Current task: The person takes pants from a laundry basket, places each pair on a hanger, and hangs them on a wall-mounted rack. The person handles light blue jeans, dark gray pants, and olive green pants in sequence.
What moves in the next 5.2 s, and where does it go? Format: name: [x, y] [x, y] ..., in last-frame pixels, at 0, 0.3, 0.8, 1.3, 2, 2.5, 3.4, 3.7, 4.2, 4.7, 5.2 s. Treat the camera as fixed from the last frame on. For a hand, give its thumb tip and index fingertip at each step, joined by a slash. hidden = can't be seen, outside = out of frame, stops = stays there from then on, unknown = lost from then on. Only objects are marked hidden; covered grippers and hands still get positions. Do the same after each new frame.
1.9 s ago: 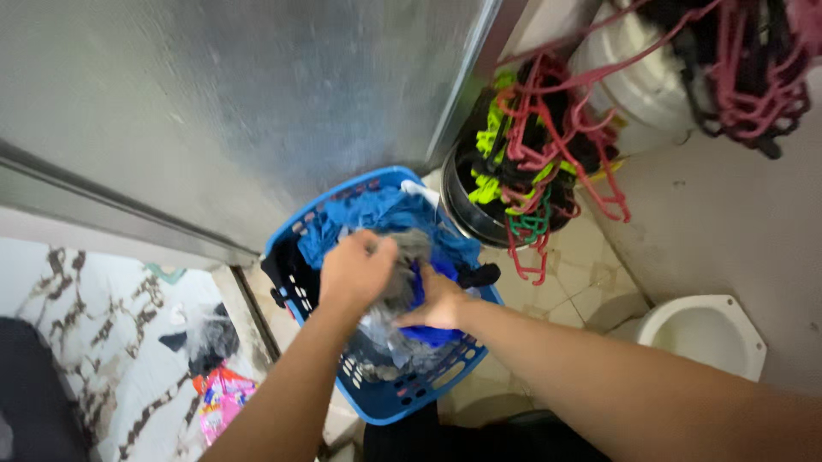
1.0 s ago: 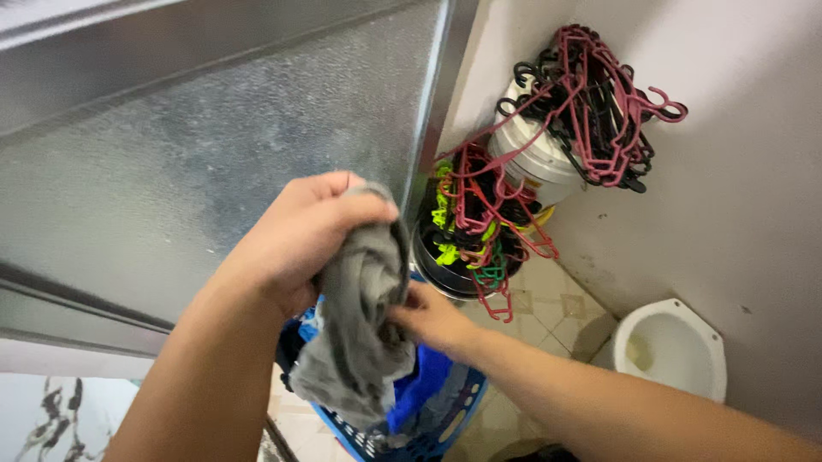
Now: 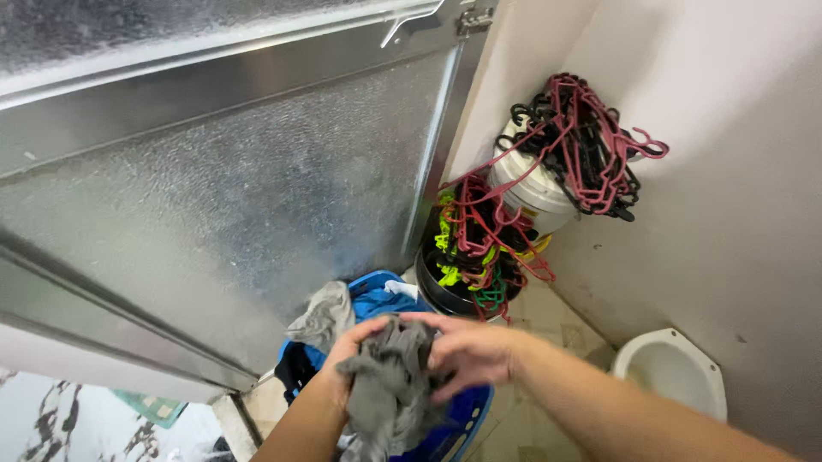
olive green pants: [389, 385] [405, 359] [486, 380] [556, 382] [668, 395] [727, 371] [759, 357] [704, 334] [663, 344] [658, 355] [672, 369]
left hand: [387, 312]/[415, 325] [380, 292]/[418, 296] [426, 318]/[422, 319] [499, 213]/[583, 272] [591, 252]/[618, 259] [654, 256]/[617, 229] outside [771, 302]/[734, 281] [722, 296]/[683, 265] [732, 309]/[686, 292] [805, 301]/[794, 317]
right hand: [427, 355]/[405, 321] [437, 353]/[423, 325] [547, 303]/[506, 308] [609, 360]/[579, 359] [769, 367]/[695, 363] outside [720, 288]/[687, 278] [808, 261]/[771, 247] [724, 292]/[696, 297] [725, 304]/[712, 310] [671, 326]/[647, 325]

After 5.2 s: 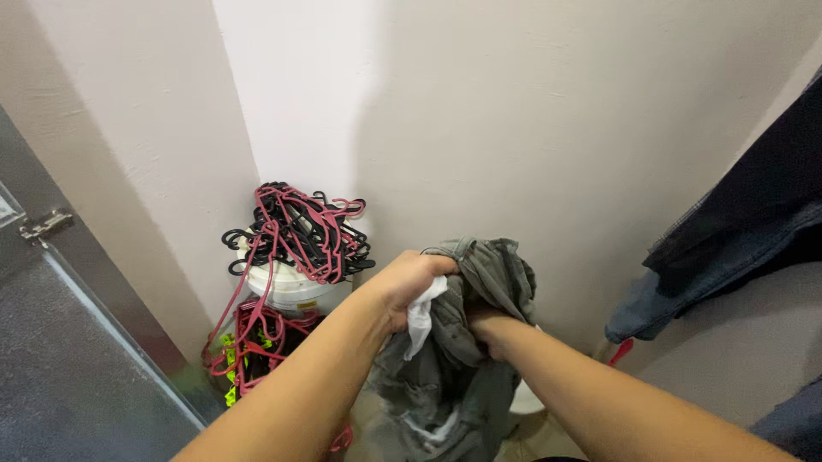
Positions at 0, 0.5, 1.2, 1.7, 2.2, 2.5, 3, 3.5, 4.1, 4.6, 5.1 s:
olive green pants: [456, 353] [443, 351] [465, 355] [469, 360] [470, 341] [462, 329] [484, 322] [501, 337] [519, 340] [496, 369] [475, 339]
left hand: [456, 263]/[465, 273] [462, 280]/[468, 284] [467, 294]/[475, 310] [463, 330]/[462, 315] [468, 237]/[477, 259] [388, 262]/[379, 271] [470, 317]/[447, 305] [489, 294]/[492, 296] [475, 367]/[443, 354] [457, 278]/[472, 289] [522, 204]/[535, 215]
right hand: [452, 310]/[443, 319] [449, 295]/[435, 297] [452, 291]/[443, 290] [447, 304]/[435, 303] [436, 283]/[423, 279] [497, 271]/[486, 265] [564, 282]/[561, 267] [582, 319]/[591, 258] [556, 268]/[520, 281] [550, 359]/[529, 347] [486, 308]/[464, 306]

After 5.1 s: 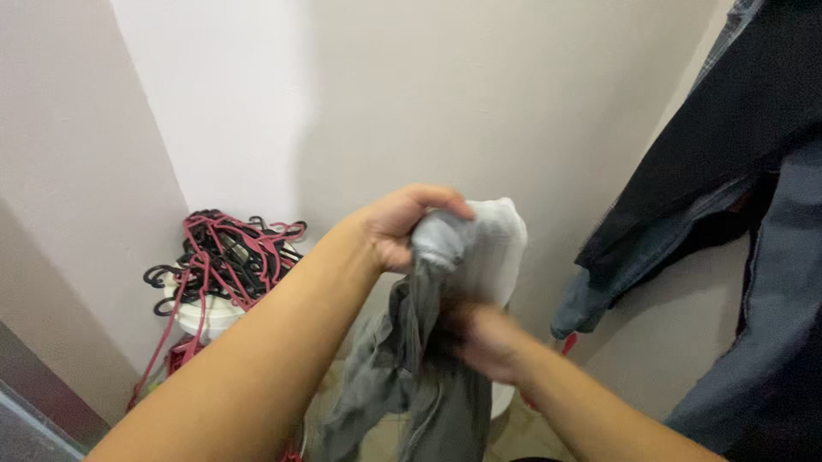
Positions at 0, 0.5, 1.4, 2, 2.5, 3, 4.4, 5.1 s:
olive green pants: [430, 346] [432, 337] [421, 343] [432, 328] [434, 335] [436, 360] [411, 319] [425, 305]
left hand: [463, 212]/[476, 223] [417, 295]/[411, 283] [418, 275]/[426, 283] [412, 239]/[424, 240] [419, 249]/[462, 248] [438, 276]/[468, 282] [375, 325]/[358, 310] [428, 160]/[421, 121]
right hand: [441, 315]/[421, 315] [429, 258]/[420, 249] [412, 280]/[400, 246] [399, 254]/[392, 234] [410, 265]/[405, 244] [426, 286]/[420, 273] [612, 230]/[591, 197] [422, 439]/[418, 343]

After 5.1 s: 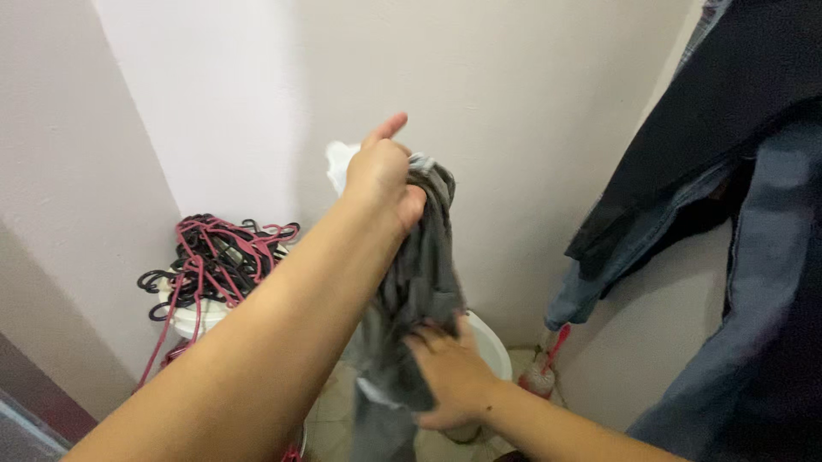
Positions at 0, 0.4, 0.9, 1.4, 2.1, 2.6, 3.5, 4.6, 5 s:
olive green pants: [411, 295] [414, 305] [435, 332] [423, 343] [400, 335] [401, 342] [405, 351] [388, 398] [390, 375]
left hand: [408, 154]/[400, 117] [412, 187]/[435, 122] [385, 227]/[372, 219] [345, 263]/[340, 252] [368, 243]/[362, 235] [392, 218]/[402, 231] [417, 253]/[417, 245] [373, 326]/[365, 331] [382, 265]/[395, 275]
right hand: [414, 424]/[408, 334] [455, 339]/[474, 308] [520, 250]/[505, 248] [487, 262]/[477, 251] [423, 249]/[416, 241] [424, 247]/[422, 236] [418, 265]/[428, 246] [384, 344]/[390, 333] [434, 380]/[432, 389]

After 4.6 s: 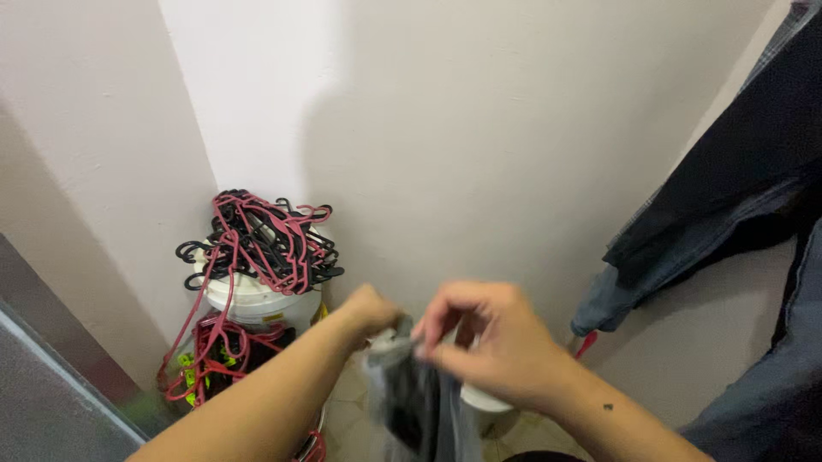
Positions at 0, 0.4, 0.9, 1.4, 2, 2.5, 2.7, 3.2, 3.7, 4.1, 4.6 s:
olive green pants: [417, 398] [421, 374] [448, 381] [442, 368] [394, 380] [368, 348] [357, 359] [376, 404] [359, 410] [366, 409] [360, 406]
red plastic hanger: hidden hidden hidden hidden [287, 347] [287, 347] [287, 347] [287, 347] [300, 329] [317, 326] [378, 307]
left hand: [404, 319]/[396, 322] [421, 259]/[433, 271] [403, 256]/[418, 257] [331, 288]/[320, 276] [368, 294]/[413, 318] [356, 292]/[392, 329] [340, 306]/[371, 330] [370, 352]/[382, 371] [353, 343]/[379, 380] [365, 348]/[386, 381] [350, 342]/[374, 362]
right hand: [424, 350]/[431, 340] [468, 387]/[464, 395] [553, 382]/[536, 344] [554, 331]/[548, 318] [395, 302]/[382, 304] [355, 302]/[349, 314] [336, 298]/[331, 308] [335, 364]/[331, 323] [346, 345]/[352, 308] [381, 339]/[386, 314] [452, 325]/[456, 332]

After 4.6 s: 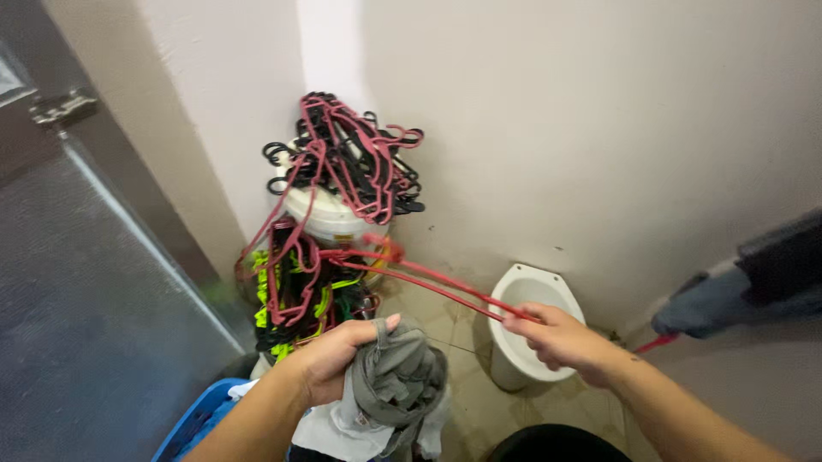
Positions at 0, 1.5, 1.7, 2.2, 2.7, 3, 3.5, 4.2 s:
olive green pants: [389, 389] [372, 351] [366, 353] [352, 366] [365, 376] [374, 393] [405, 369] [454, 329]
red plastic hanger: [430, 282] [350, 139] [339, 140] stops
pink plastic hanger: [293, 276] [293, 276] [293, 276] [298, 256] [312, 270] [363, 290] [529, 352] [669, 308]
left hand: [392, 316]/[413, 345] [364, 291]/[384, 311] [349, 294]/[374, 312] [337, 313]/[361, 323] [353, 331]/[374, 337] [367, 344]/[389, 350] [407, 305]/[429, 322] [479, 233]/[492, 270]
right hand: [507, 323]/[507, 327] [376, 178]/[398, 145] [352, 223]/[345, 214] [314, 291]/[321, 296] [346, 302]/[344, 296] [436, 329]/[424, 322] [654, 403]/[634, 400] outside

